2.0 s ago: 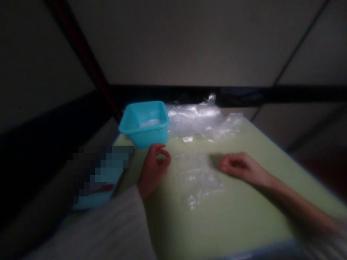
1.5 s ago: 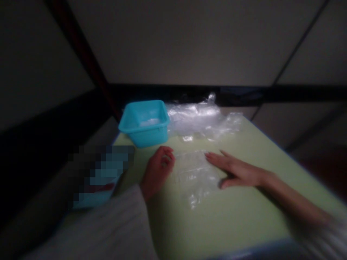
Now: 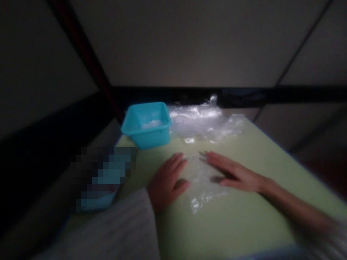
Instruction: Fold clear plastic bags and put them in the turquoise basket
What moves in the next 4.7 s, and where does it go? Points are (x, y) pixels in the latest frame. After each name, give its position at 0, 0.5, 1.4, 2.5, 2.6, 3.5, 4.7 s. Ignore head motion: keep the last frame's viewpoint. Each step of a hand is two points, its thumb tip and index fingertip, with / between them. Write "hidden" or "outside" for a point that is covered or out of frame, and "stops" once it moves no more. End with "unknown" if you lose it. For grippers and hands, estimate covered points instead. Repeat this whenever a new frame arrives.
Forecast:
clear plastic bag: (201, 180) (199, 180) (200, 180) (199, 180) (199, 180) (198, 180) (195, 164)
left hand: (186, 181)/(187, 163) (176, 162)/(178, 161) (178, 163)/(180, 165) (178, 164)/(180, 166) (178, 163)/(180, 167) (178, 163)/(181, 165) (176, 164)/(177, 166)
right hand: (219, 187)/(208, 163) (229, 200)/(230, 200) (228, 195)/(233, 200) (231, 191)/(224, 193) (230, 191)/(224, 193) (226, 182)/(215, 179) (215, 161)/(219, 164)

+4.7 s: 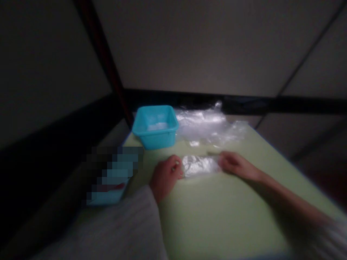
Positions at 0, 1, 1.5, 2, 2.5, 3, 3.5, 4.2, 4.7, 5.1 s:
clear plastic bag: (200, 166) (197, 167) (198, 166) (198, 167) (199, 165) (200, 166) (203, 170) (197, 171) stops
left hand: (182, 165)/(182, 167) (180, 166)/(181, 163) (181, 166)/(181, 163) (180, 166)/(182, 163) (198, 198)/(203, 173) (197, 195)/(203, 171) (184, 173)/(189, 159) (205, 219)/(216, 188) (204, 222)/(211, 187) (205, 223)/(210, 190)
right hand: (219, 165)/(223, 167) (217, 162)/(217, 158) (218, 163)/(217, 162) (216, 162)/(212, 158) (205, 174)/(202, 154) (207, 170)/(203, 153) (217, 160)/(214, 161) (218, 169)/(220, 181) (217, 190)/(224, 202) (212, 200)/(220, 206)

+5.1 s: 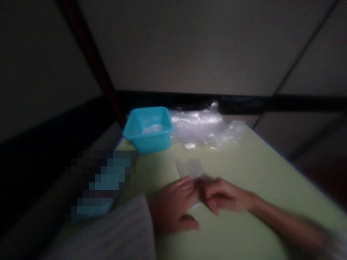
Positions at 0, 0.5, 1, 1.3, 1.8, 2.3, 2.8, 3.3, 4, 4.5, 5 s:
clear plastic bag: (194, 178) (196, 186) (197, 184) (192, 178) (192, 178) (194, 178) (194, 185) (201, 195) (199, 190) (198, 191) (199, 185)
left hand: (203, 233)/(208, 196) (192, 189)/(200, 171) (187, 180)/(191, 161) (207, 243)/(214, 196) (209, 254)/(215, 202) outside/(221, 213) outside/(221, 210) (199, 226)/(205, 184) (186, 199)/(189, 203) (186, 199)/(189, 202) (193, 200)/(190, 198)
right hand: (209, 209)/(218, 214) (205, 212)/(213, 214) (212, 182)/(215, 187) (213, 165)/(213, 171) (207, 187)/(199, 185) (201, 216)/(183, 186) (190, 184)/(179, 167) (211, 185)/(196, 173) (217, 210)/(223, 214) (218, 212)/(225, 218) (218, 205)/(218, 205)

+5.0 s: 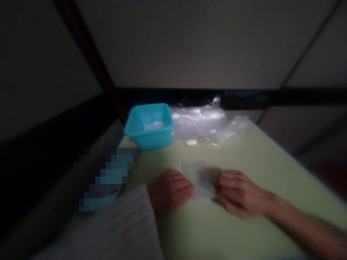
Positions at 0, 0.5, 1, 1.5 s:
clear plastic bag: (200, 181) (198, 179) (197, 169) (196, 170)
left hand: (193, 196)/(191, 193) (191, 189)/(191, 193) (187, 179)/(188, 162) (185, 176)/(181, 151)
right hand: (218, 201)/(219, 200) (214, 192)/(207, 191) (206, 171)/(206, 161) (206, 179)/(200, 165)

